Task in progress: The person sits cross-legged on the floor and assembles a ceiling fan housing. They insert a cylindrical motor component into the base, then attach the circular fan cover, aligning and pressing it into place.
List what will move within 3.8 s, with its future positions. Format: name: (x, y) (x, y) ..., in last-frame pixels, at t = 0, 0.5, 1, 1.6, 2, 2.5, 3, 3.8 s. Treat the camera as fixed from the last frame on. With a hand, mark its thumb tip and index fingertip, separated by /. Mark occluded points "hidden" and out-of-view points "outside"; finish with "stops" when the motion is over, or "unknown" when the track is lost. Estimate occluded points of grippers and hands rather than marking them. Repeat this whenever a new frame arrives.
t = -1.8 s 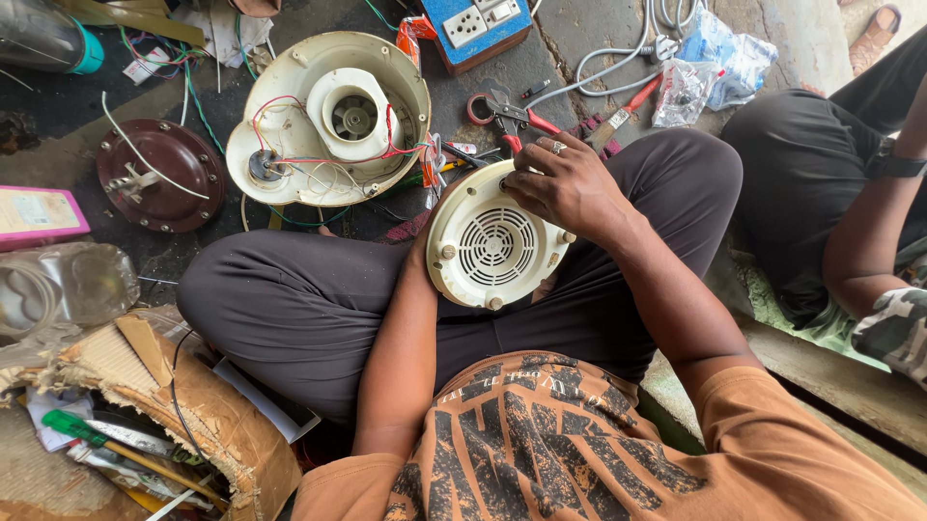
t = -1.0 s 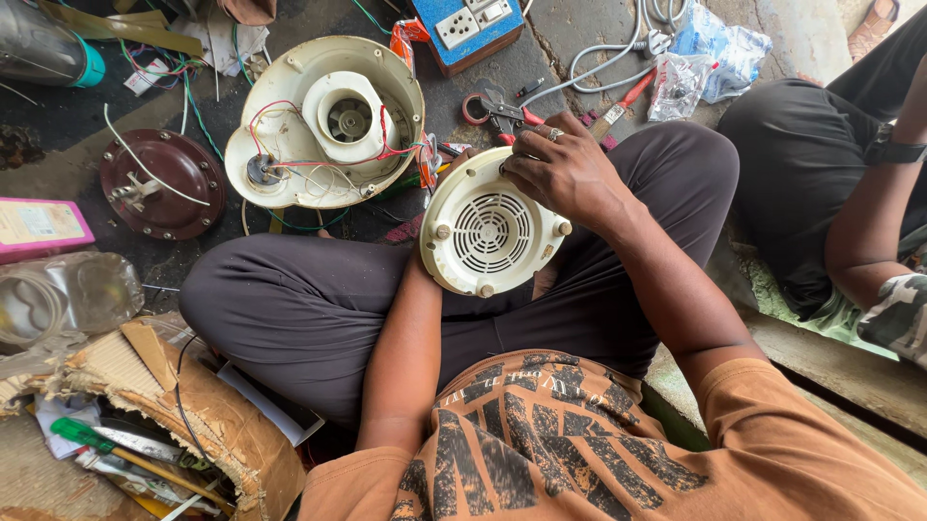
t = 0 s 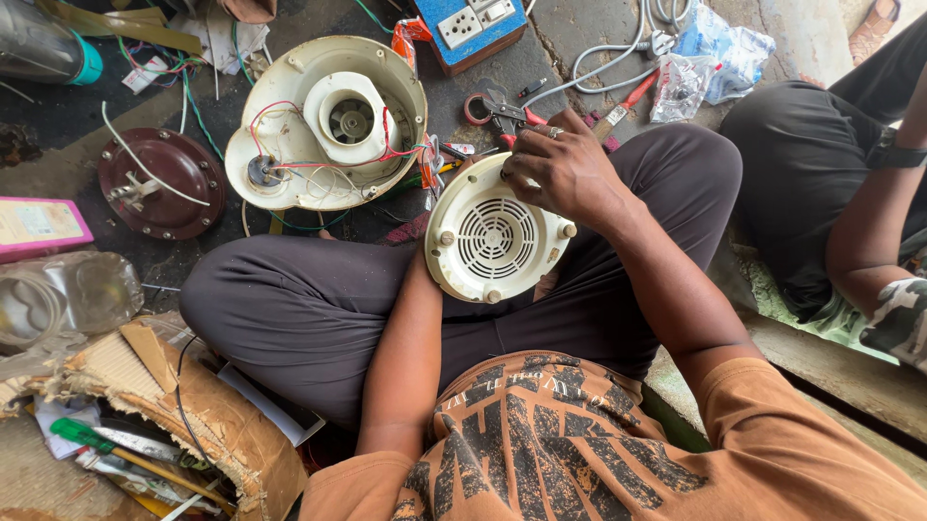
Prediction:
left hand: (474, 165)/(501, 160) (476, 163)/(492, 165) (475, 156)/(479, 155) (481, 165)/(485, 150) (478, 161)/(475, 137) (466, 153)/(471, 150) (468, 158)/(479, 151) (475, 160)/(486, 141)

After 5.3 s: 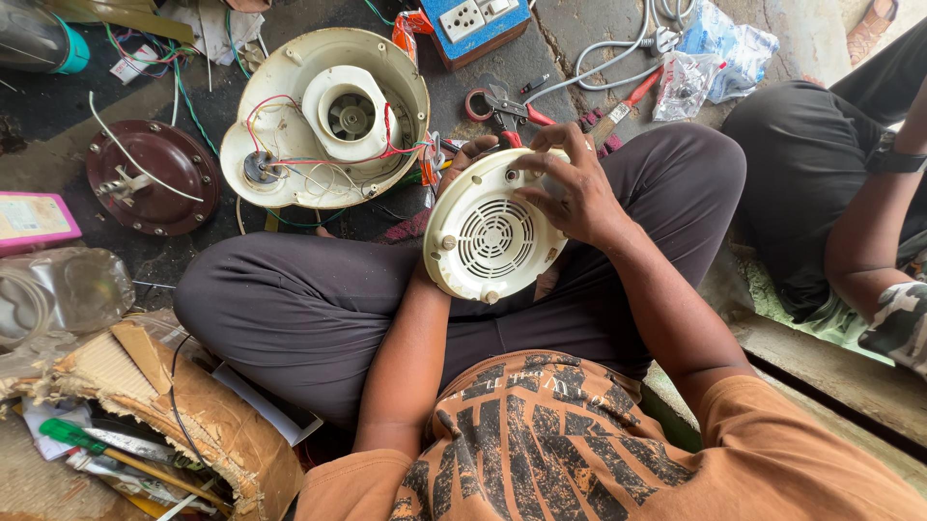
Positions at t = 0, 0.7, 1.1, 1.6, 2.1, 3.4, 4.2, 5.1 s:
right hand: (517, 199)/(517, 167) (514, 207)/(519, 177) (513, 207)/(514, 171) (509, 206)/(514, 166) (501, 215)/(514, 172) (506, 203)/(521, 150) stops

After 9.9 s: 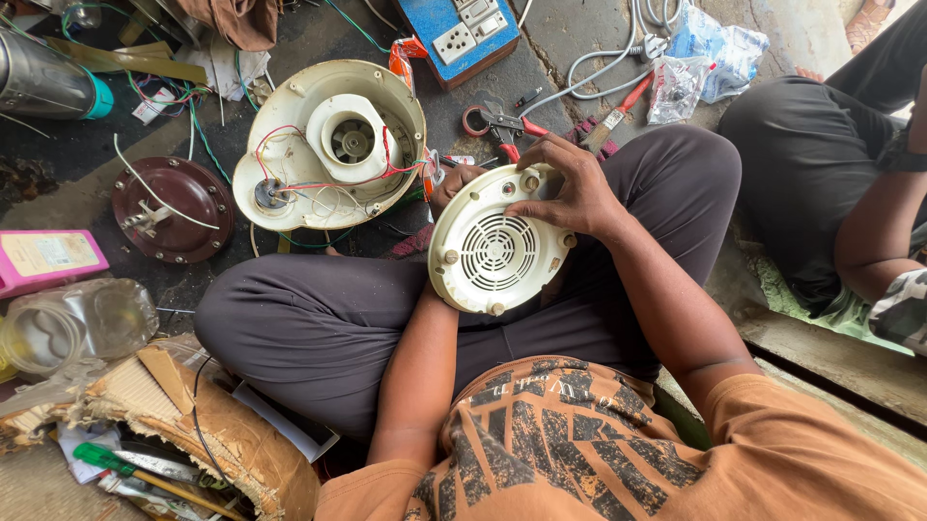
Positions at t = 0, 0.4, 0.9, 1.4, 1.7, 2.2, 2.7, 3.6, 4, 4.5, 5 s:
cream round vented plastic cover: (500, 239) (499, 238) (493, 232) (491, 234) (487, 241) (475, 243) (457, 230) (438, 87) (280, 78) (232, 127) (199, 105)
left hand: (463, 170)/(492, 152) (466, 174)/(495, 155) (466, 171)/(497, 153) (459, 177)/(490, 161) (455, 186)/(488, 169) (448, 193)/(480, 176) (437, 183)/(470, 165) (347, 191)/(390, 163) (174, 63)/(166, 23) (206, 97)/(247, 70) (118, 67)/(167, 43)
right hand: (509, 217)/(521, 169) (509, 212)/(522, 162) (508, 204)/(527, 158) (514, 208)/(538, 165) (512, 213)/(536, 175) (510, 204)/(530, 171) (494, 189)/(519, 170) (532, 86)/(536, 84) (436, 119)/(407, 120) (373, 195)/(365, 186) (403, 136)/(421, 131)

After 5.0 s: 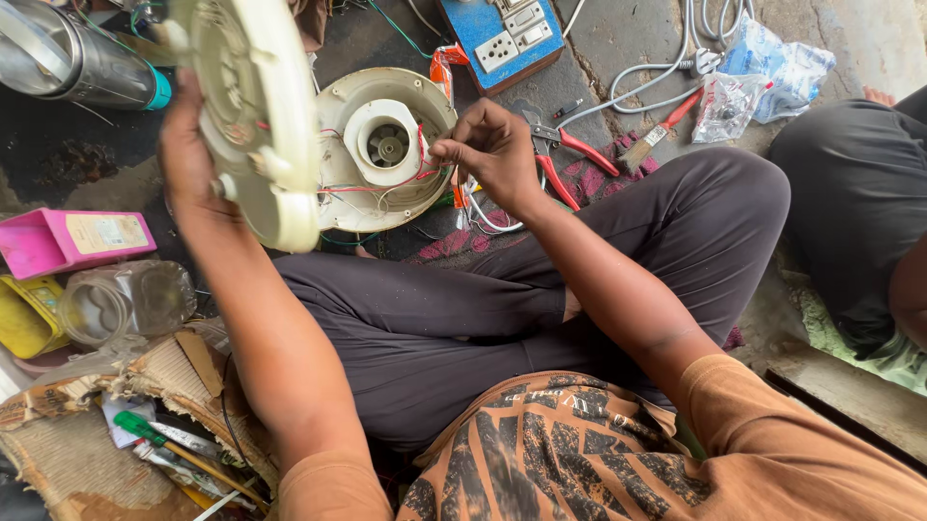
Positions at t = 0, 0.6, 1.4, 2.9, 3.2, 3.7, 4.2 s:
cream round vented plastic cover: (251, 104) (301, 125) (346, 130) (359, 132) (338, 118) (354, 133) (351, 125)
left hand: (180, 67)/(225, 45) (225, 83)/(246, 59) (278, 94)/(294, 73) (332, 77)/(310, 49) (278, 40)/(291, 64) (307, 55)/(331, 72) (306, 44)/(331, 57)
right hand: (442, 143)/(460, 139) (465, 108)/(473, 91) (423, 170)/(421, 162) (378, 242)/(372, 192) (437, 224)/(424, 194) (412, 198)/(409, 182) (414, 195)/(405, 181)

